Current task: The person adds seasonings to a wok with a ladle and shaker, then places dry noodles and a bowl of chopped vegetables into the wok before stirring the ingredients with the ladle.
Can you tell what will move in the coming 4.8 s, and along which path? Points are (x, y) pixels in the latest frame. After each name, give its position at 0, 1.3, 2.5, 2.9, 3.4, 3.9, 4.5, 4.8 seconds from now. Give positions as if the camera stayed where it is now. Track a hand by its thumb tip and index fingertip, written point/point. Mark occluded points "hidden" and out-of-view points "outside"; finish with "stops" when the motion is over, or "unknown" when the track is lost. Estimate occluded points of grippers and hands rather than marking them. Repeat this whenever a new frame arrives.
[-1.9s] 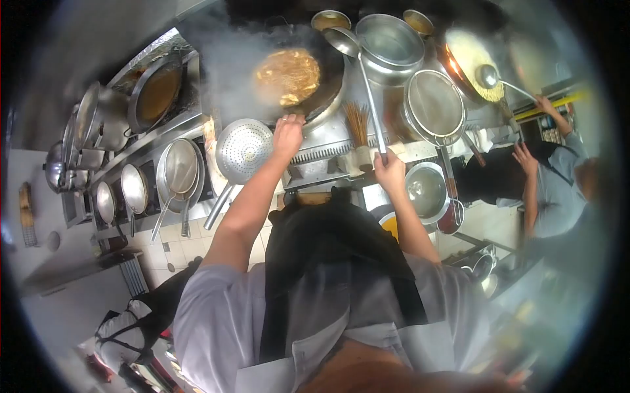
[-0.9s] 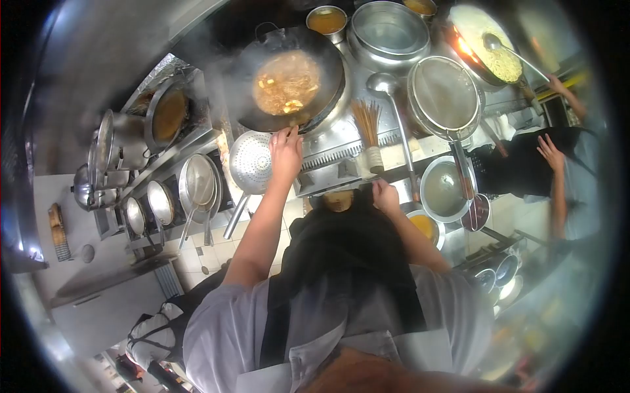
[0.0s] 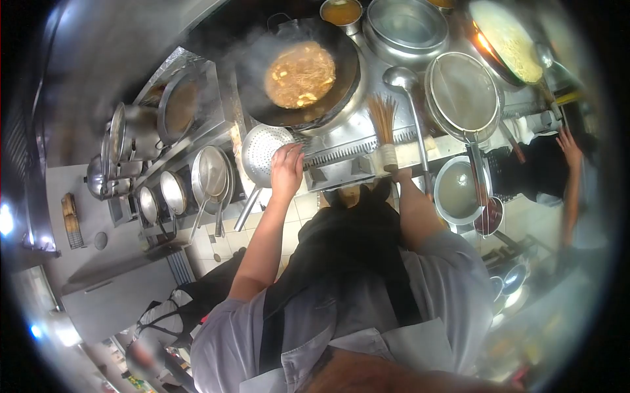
steel noodle bowl: hidden hidden hidden hidden hidden outside outside (364, 379)
bunch of yellow noodles: hidden hidden hidden hidden (343, 387) (343, 387) (341, 388) (369, 366)
left hand: (302, 156)/(300, 147) (310, 126)/(306, 121) (316, 129)/(310, 131) (314, 130)/(311, 130) (347, 225)/(352, 213) (354, 353)/(355, 351) (346, 381)/(346, 378) (364, 368)/(369, 365)
right hand: (393, 170)/(394, 167) (393, 174)/(395, 173) (395, 175)/(399, 176) (385, 201)/(390, 200) (363, 260)/(363, 260) (343, 391)/(341, 387) outside/(330, 391) (358, 385)/(358, 380)

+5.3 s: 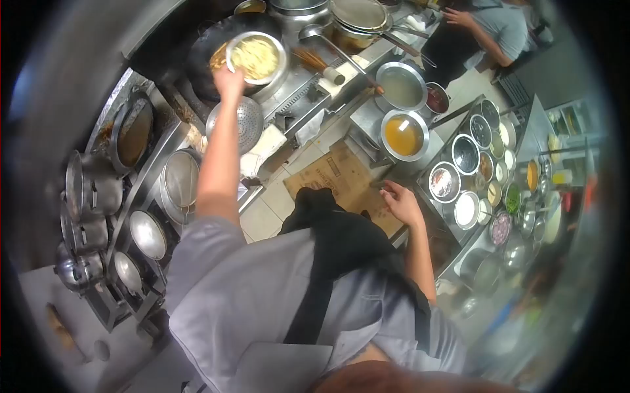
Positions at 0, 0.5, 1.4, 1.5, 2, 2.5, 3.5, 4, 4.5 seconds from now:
steel noodle bowl: (255, 58) (203, 45) (458, 248) (471, 288) (455, 347) (469, 347) (469, 347) hidden hidden
steel vegetable bowl: hidden hidden (465, 338) (465, 338) (465, 338) (448, 342) (414, 351) (437, 249) (251, 43)
bunch of yellow noodles: (254, 58) (218, 58) (232, 62) stops
chopped cabbage and carrots: hidden hidden (465, 337) (465, 337) (465, 337) (450, 342) (413, 350) (434, 249) (255, 45)
left hand: (242, 67)/(244, 63) (199, 46)/(199, 49) (413, 211)/(416, 207) (429, 250)/(428, 245) (422, 299)/(422, 293) (423, 291)/(421, 286) (417, 282)/(416, 277) (427, 226)/(425, 229) (238, 52)/(240, 51)
right hand: (384, 193)/(387, 184) (378, 206)/(384, 194) (445, 236)/(435, 232) (452, 268)/(443, 264) (433, 336)/(426, 330) (451, 349)/(441, 346) (415, 366)/(411, 363) (458, 268)/(455, 264) (335, 120)/(341, 126)

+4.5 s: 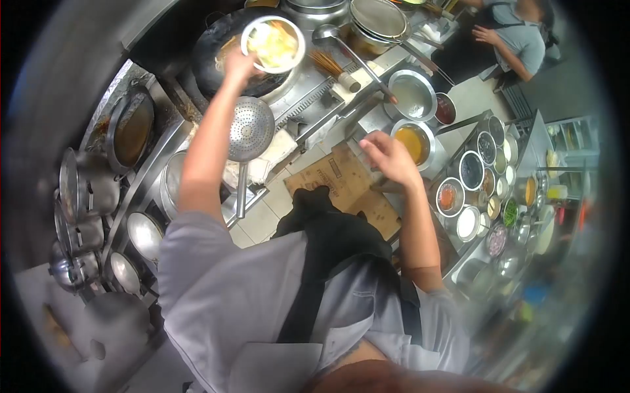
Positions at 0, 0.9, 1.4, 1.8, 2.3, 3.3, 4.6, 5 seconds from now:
long steel ladle: (355, 56) (355, 56) (355, 56) (355, 56) (355, 56) (355, 56) (287, 36) (276, 36)
steel vegetable bowl: (273, 45) (225, 11) (443, 213) (464, 332) (460, 323) hidden hidden hidden
folded white cloth: (441, 294) (441, 294) (441, 294) (441, 294) (441, 294) (364, 164) (290, 144) (284, 153)
left hand: (257, 53)/(259, 52) (212, 22)/(210, 20) (418, 197)/(420, 195) (428, 302)/(429, 296) (412, 275)/(408, 270) (372, 170)/(370, 158) (292, 118)/(289, 119) (280, 131)/(277, 131)
right hand: (365, 143)/(368, 148) (397, 191)/(397, 191) (455, 240)/(447, 232) (454, 341)/(451, 335) (453, 309)/(441, 307) (408, 149)/(400, 154) (313, 45)/(316, 53) (296, 47)/(302, 56)

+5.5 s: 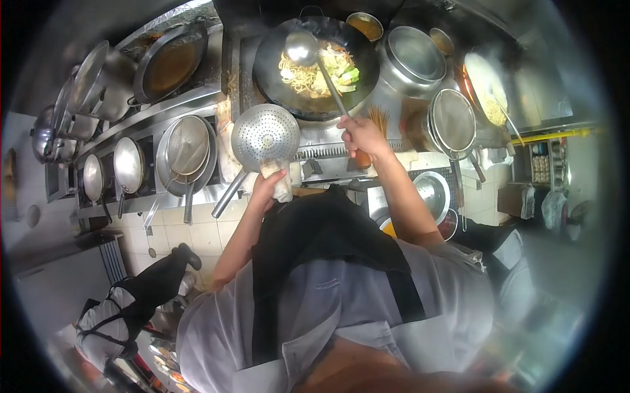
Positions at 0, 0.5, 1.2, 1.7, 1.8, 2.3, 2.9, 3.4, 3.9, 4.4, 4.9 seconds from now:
long steel ladle: (333, 89) (351, 98) (368, 111) (351, 100) (348, 107) (346, 100) (342, 75) (362, 93) (338, 92) (352, 84) (362, 75)
folded white cloth: (279, 181) (280, 182) (290, 178) (293, 178) (292, 178) (293, 182) (291, 183) (291, 180) (297, 176) (294, 180) (299, 177)
left hand: (283, 170)/(283, 165) (287, 175)/(285, 168) (298, 169)/(291, 163) (304, 172)/(297, 162) (302, 171)/(294, 160) (300, 172)/(303, 171) (299, 174)/(299, 168) (292, 172)/(293, 169) (298, 170)/(298, 164) (294, 174)/(294, 168) (302, 173)/(303, 167)
right hand: (343, 117)/(340, 129) (357, 123)/(355, 133) (372, 140)/(369, 151) (364, 137)/(364, 150) (366, 135)/(366, 149) (357, 130)/(358, 139) (353, 104)/(358, 107) (373, 131)/(376, 130) (352, 117)/(350, 128) (361, 115)/(362, 125) (368, 104)/(372, 113)

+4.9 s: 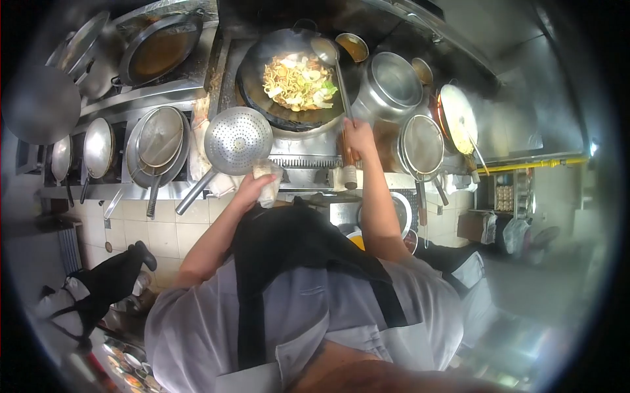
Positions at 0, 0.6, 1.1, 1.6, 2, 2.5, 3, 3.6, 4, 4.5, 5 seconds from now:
long steel ladle: (343, 91) (328, 93) (338, 109) (347, 105) (339, 102) (338, 109) (340, 117) (356, 134) (367, 131) (388, 127) (387, 120)
folded white cloth: (268, 183) (267, 185) (271, 185) (271, 182) (271, 183) (267, 185) (270, 183) (274, 183) (275, 182) (286, 182) (287, 189)
left hand: (273, 177)/(274, 172) (274, 179)/(272, 172) (275, 177)/(273, 171) (278, 174)/(277, 169) (276, 177)/(276, 171) (273, 181)/(274, 176) (277, 179)/(277, 173) (279, 178)/(279, 171) (282, 176)/(282, 170) (294, 174)/(291, 167) (293, 185)/(289, 181)
right hand: (344, 119)/(347, 128) (334, 112)/(340, 109) (345, 138)/(348, 145) (349, 136)/(349, 148) (341, 133)/(345, 142) (342, 140)/(342, 148) (348, 154)/(350, 166) (371, 174)/(368, 179) (384, 176)/(386, 170) (411, 177)/(412, 159) (416, 160)/(413, 142)

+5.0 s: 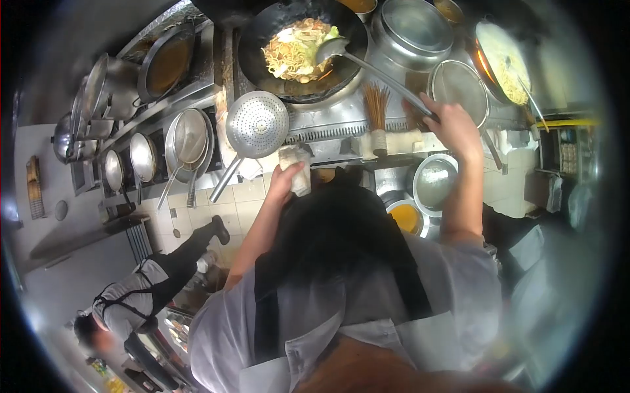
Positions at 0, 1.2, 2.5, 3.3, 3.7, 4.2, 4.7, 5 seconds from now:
long steel ladle: (382, 76) (312, 57) (316, 70) (320, 73) (340, 79) (335, 88) (313, 75) (307, 69)
folded white cloth: (296, 168) (267, 161) (266, 168) (275, 175) (284, 175) (271, 170) stops
left hand: (300, 164)/(301, 159) (268, 156)/(272, 148) (268, 161)/(270, 152) (278, 169)/(278, 163) (288, 173)/(288, 166) (274, 164)/(276, 156) stops
right hand: (429, 121)/(425, 97) (327, 91)/(335, 91) (347, 107)/(348, 89) (360, 117)/(354, 94) (382, 114)/(373, 97) (348, 119)/(347, 111) (318, 106)/(320, 108) (318, 89)/(317, 90)

